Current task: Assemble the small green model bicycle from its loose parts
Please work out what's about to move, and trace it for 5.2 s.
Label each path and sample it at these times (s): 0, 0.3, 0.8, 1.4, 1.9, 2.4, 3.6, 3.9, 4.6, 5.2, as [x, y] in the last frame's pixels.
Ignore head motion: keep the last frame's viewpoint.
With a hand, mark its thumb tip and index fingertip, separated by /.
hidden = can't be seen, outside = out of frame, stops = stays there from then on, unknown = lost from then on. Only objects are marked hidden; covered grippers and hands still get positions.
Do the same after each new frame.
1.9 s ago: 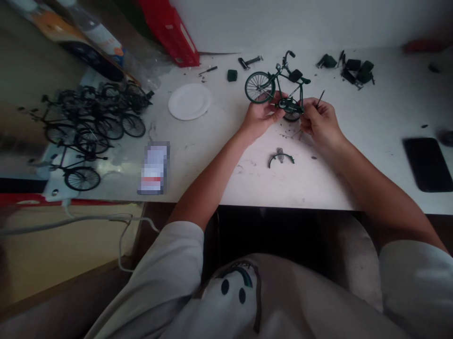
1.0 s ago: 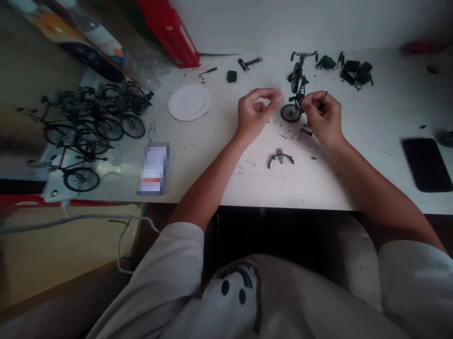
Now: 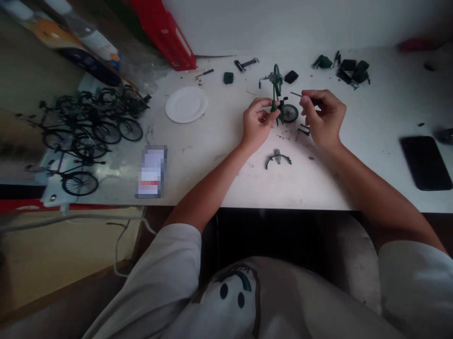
small black screwdriver: [305, 111] [309, 109] [308, 111] [308, 110] [307, 112] [305, 112] [295, 114] stops
left hand: [280, 108]/[276, 104] [282, 112]/[278, 107] [281, 113]/[280, 107] [282, 113]/[281, 108] [282, 113]/[280, 109] [277, 111]/[276, 107] [281, 115]/[280, 112] stops

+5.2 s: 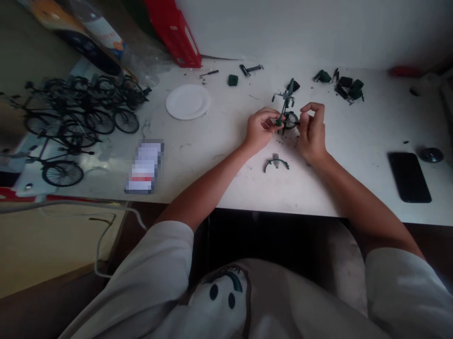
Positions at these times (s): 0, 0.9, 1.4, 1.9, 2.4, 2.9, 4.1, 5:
green model bicycle frame: [285, 105] [283, 106] [285, 107] [284, 104] [272, 100] [264, 98] [271, 108] [269, 108]
small black screwdriver: [297, 122] [302, 123] [301, 119] [306, 118] [309, 117] [304, 120] stops
small grey model luggage rack: [275, 160] [275, 160] [275, 160] [275, 160] [275, 160] [275, 159] [284, 117] [283, 118]
left hand: [282, 122]/[283, 119] [283, 121]/[282, 119] [284, 122]/[282, 119] [283, 121]/[282, 117] [278, 115]/[273, 110] [275, 112]/[267, 106] [282, 120]/[273, 116] [286, 121]/[275, 117]

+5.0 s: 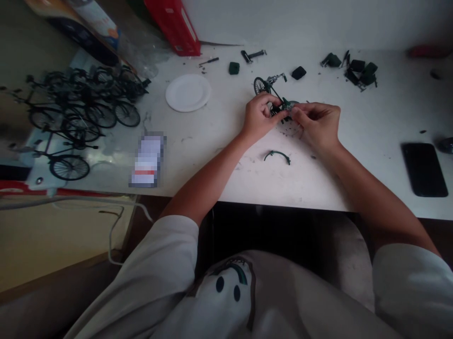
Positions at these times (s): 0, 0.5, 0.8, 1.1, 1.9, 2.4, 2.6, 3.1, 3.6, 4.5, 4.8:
green model bicycle frame: [273, 97] [272, 98] [273, 97] [269, 93] [270, 89] [275, 90] [279, 93] [280, 93] stops
curved green model fender: [278, 153] [278, 153] [278, 153] [278, 153] [281, 121] [278, 132] stops
small grey model luggage rack: [289, 106] [287, 108] [288, 107] [279, 99] [272, 87] [275, 82] [279, 85] stops
left hand: [291, 110]/[280, 107] [289, 110]/[278, 108] [287, 108]/[278, 108] [283, 101]/[273, 103] [278, 90]/[269, 95] [282, 85]/[274, 98] [287, 90]/[277, 101] [285, 88]/[282, 101] [288, 88]/[281, 99] stops
right hand: [292, 105]/[293, 111] [292, 107]/[292, 113] [296, 103]/[291, 113] [277, 152]/[282, 148] [282, 123]/[289, 121] [279, 125]/[285, 122] [280, 121]/[289, 124] [281, 120]/[289, 123] [284, 117]/[290, 124] [289, 118]/[289, 120] [289, 116]/[289, 119]

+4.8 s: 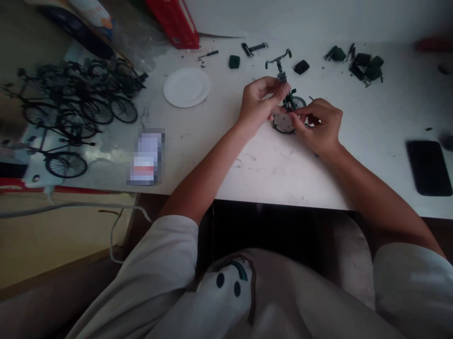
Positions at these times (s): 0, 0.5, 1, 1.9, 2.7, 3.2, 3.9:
green model bicycle frame: [285, 85] [277, 82] [271, 83] [267, 82] [278, 88] [282, 92] [289, 94]
curved green model fender: [280, 131] [279, 130] [277, 128] [289, 108] [291, 109] [289, 112] [299, 109]
small grey model luggage rack: [282, 77] [282, 78] [276, 80] [271, 80] [283, 91] [287, 95] hidden
left hand: [290, 80]/[283, 92] [293, 76]/[282, 84] [286, 79]/[276, 85] [282, 76]/[271, 86] [291, 93]/[276, 90] [289, 98]/[281, 100] [291, 99]/[286, 98]
right hand: [291, 112]/[291, 116] [283, 122]/[289, 119] [282, 137]/[286, 132] [301, 108]/[292, 110] [299, 108]/[288, 106] [293, 114]/[286, 108] [302, 105]/[298, 108]

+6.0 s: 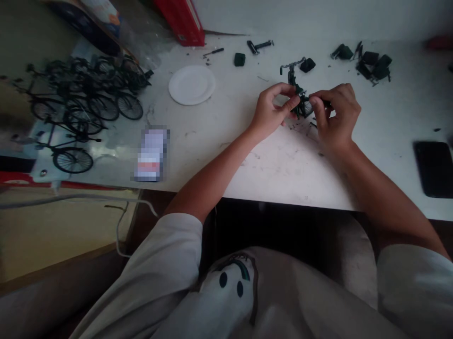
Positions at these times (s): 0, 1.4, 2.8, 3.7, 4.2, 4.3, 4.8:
right hand: [314, 99]/[306, 100] [307, 105]/[303, 101] [310, 102]/[307, 97] [310, 100]/[300, 93] [310, 100]/[300, 91] [310, 100]/[300, 91] [310, 100]/[299, 97]

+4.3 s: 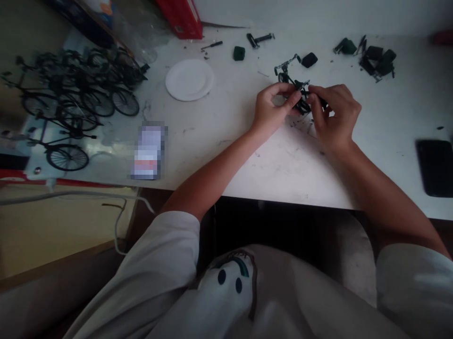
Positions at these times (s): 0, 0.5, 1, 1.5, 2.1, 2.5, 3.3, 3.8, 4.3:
green model bicycle frame: [292, 86] [293, 85] [295, 87] [295, 87] [304, 85] [309, 79] [308, 80] [299, 80] [302, 82]
small black screwdriver: hidden hidden hidden hidden hidden hidden [330, 102] [327, 100] [345, 73]
curved green model fender: [316, 102] [313, 100] [315, 106] [312, 110] [318, 115] [301, 110] [292, 106] [284, 101] [285, 102]
left hand: [302, 86]/[296, 90] [306, 83]/[297, 92] [302, 89]/[295, 91] [304, 90]/[296, 90] [305, 91]/[300, 88] [304, 89]/[304, 89] [302, 92]/[299, 86] [292, 87]/[290, 86] [292, 92]/[292, 89]
right hand: [312, 96]/[302, 87] [312, 96]/[300, 93] [310, 98]/[298, 97] [303, 104]/[297, 98] [304, 111]/[313, 96] [299, 105]/[299, 92] [312, 98]/[310, 91] [326, 104]/[331, 102] [348, 72]/[337, 68]

